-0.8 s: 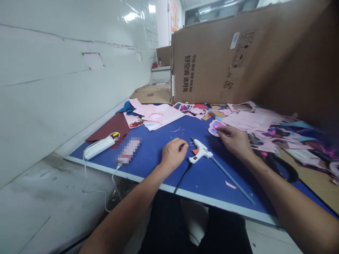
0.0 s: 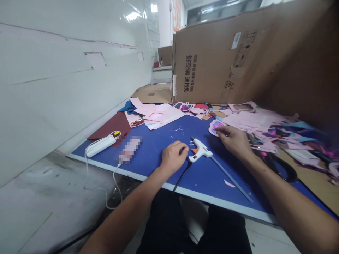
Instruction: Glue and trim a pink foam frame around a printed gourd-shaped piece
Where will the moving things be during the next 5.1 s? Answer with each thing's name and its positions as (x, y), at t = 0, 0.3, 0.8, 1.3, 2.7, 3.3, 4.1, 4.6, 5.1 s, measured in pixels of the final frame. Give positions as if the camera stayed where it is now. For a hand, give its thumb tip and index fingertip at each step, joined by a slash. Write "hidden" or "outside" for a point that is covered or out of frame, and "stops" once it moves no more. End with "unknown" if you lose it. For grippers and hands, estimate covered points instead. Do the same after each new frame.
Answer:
left hand: (186, 149)/(189, 152) (186, 149)/(190, 150) (182, 150)/(190, 149) (180, 151)/(192, 153) (184, 152)/(196, 156) stops
right hand: (218, 131)/(214, 130) (218, 132)/(213, 130) (217, 132)/(212, 130) (218, 132)/(212, 130) (216, 132)/(210, 130) (216, 132)/(210, 131) (216, 133)/(209, 131) (216, 133)/(209, 131) (233, 124)/(228, 122)

